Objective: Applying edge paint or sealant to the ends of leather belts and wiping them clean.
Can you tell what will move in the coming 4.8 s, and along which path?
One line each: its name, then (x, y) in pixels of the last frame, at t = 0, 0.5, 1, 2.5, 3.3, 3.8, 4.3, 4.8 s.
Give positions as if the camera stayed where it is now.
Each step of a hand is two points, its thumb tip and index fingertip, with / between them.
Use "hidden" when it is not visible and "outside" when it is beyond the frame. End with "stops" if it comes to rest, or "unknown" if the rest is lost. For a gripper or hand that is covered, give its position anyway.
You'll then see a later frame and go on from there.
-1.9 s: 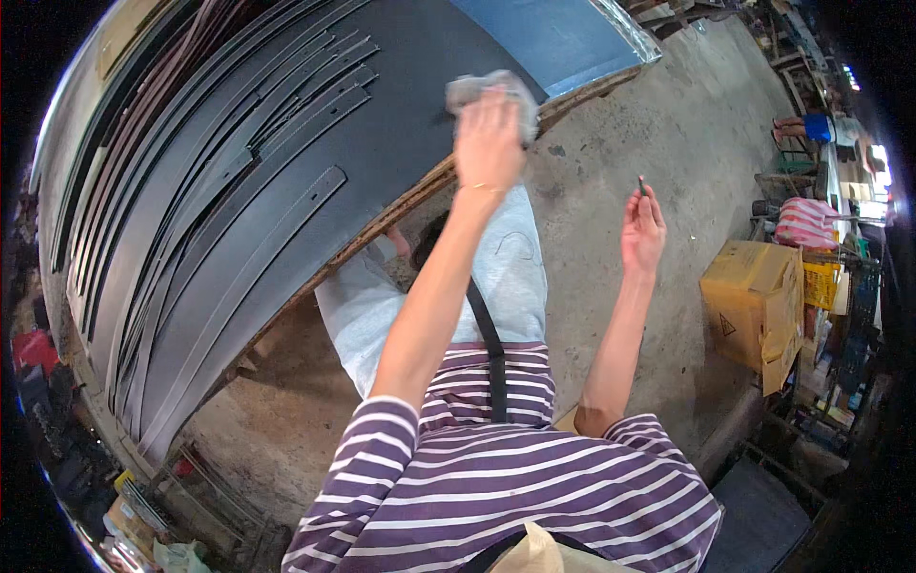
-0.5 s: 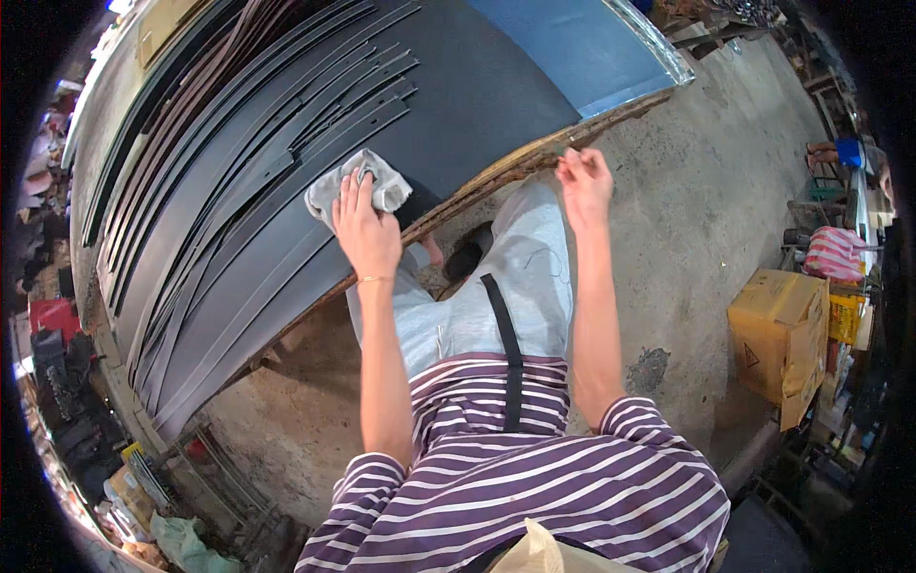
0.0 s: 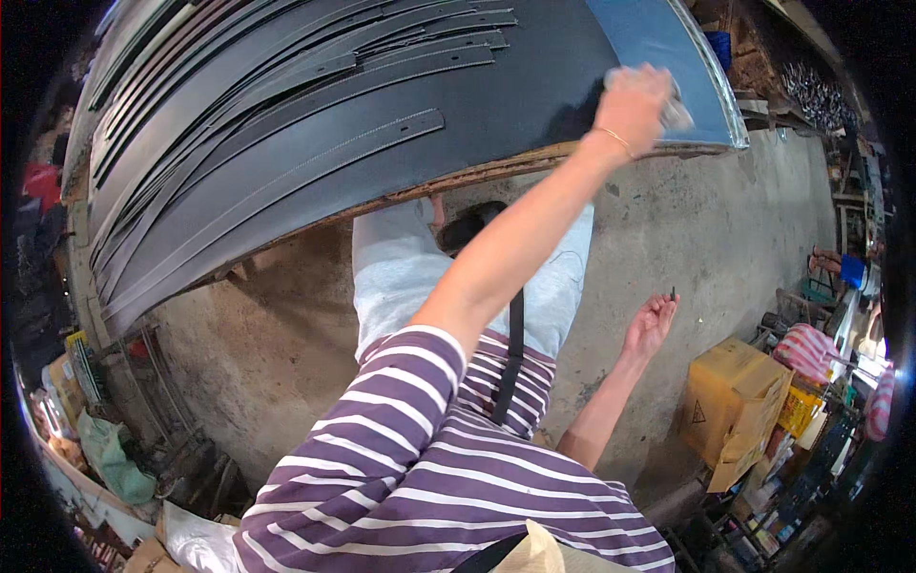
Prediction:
grey wiping cloth: (654, 95) (516, 75) stops
small edge paint applicator: (673, 294) (635, 206) (610, 219) (596, 221) (591, 211) (535, 122) (437, 91) (436, 103)
black stitched leather belt: (262, 195) (258, 198) (253, 196) (239, 210) (240, 213) (251, 208) (269, 192) (277, 192)
left hand: (660, 107)/(666, 87) (449, 143)/(427, 108) (444, 126)/(432, 111) (430, 132)/(443, 108) (435, 133)/(444, 110) (429, 133)/(415, 112) (418, 124)/(407, 111) (416, 123)/(408, 112)
right hand: (673, 304)/(674, 291) (646, 211)/(638, 204) (619, 221)/(611, 219) (606, 223)/(597, 221) (599, 212)/(592, 211) (547, 124)/(539, 115) (447, 83)/(448, 78) (449, 90)/(450, 87)

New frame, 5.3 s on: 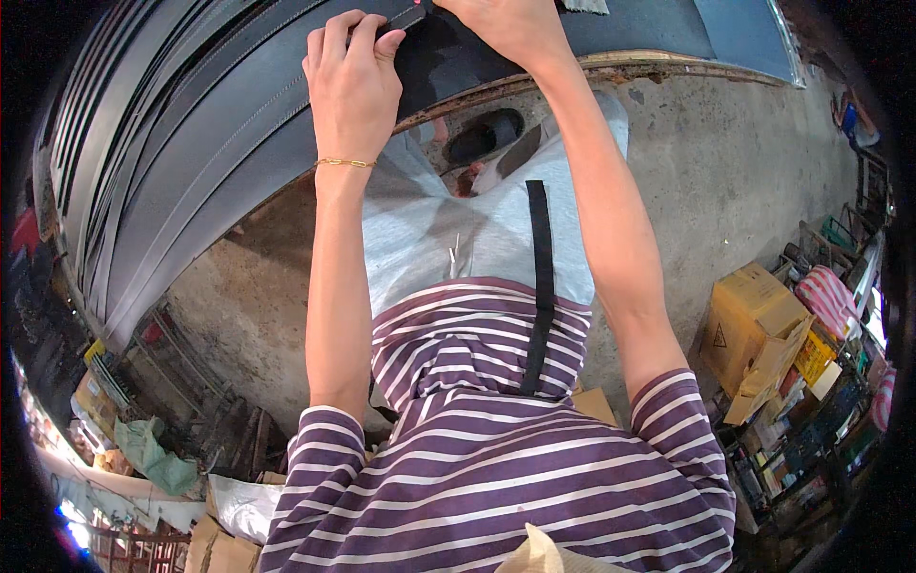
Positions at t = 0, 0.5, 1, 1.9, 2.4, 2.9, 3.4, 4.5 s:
grey wiping cloth: (585, 6) (585, 6) (585, 6) outside outside outside outside outside
small edge paint applicator: (422, 3) (424, 1) outside outside outside outside outside outside
black stitched leather belt: (228, 159) (229, 159) (219, 163) (198, 189) (198, 189) (198, 189) (194, 191) (179, 222)
left hand: (394, 30)/(382, 18) (396, 30)/(384, 18) (410, 37)/(388, 16) (451, 41)/(451, 9) (438, 34)/(421, 1) (495, 5)/outside (418, 49)/(409, 22) (436, 43)/(433, 17)

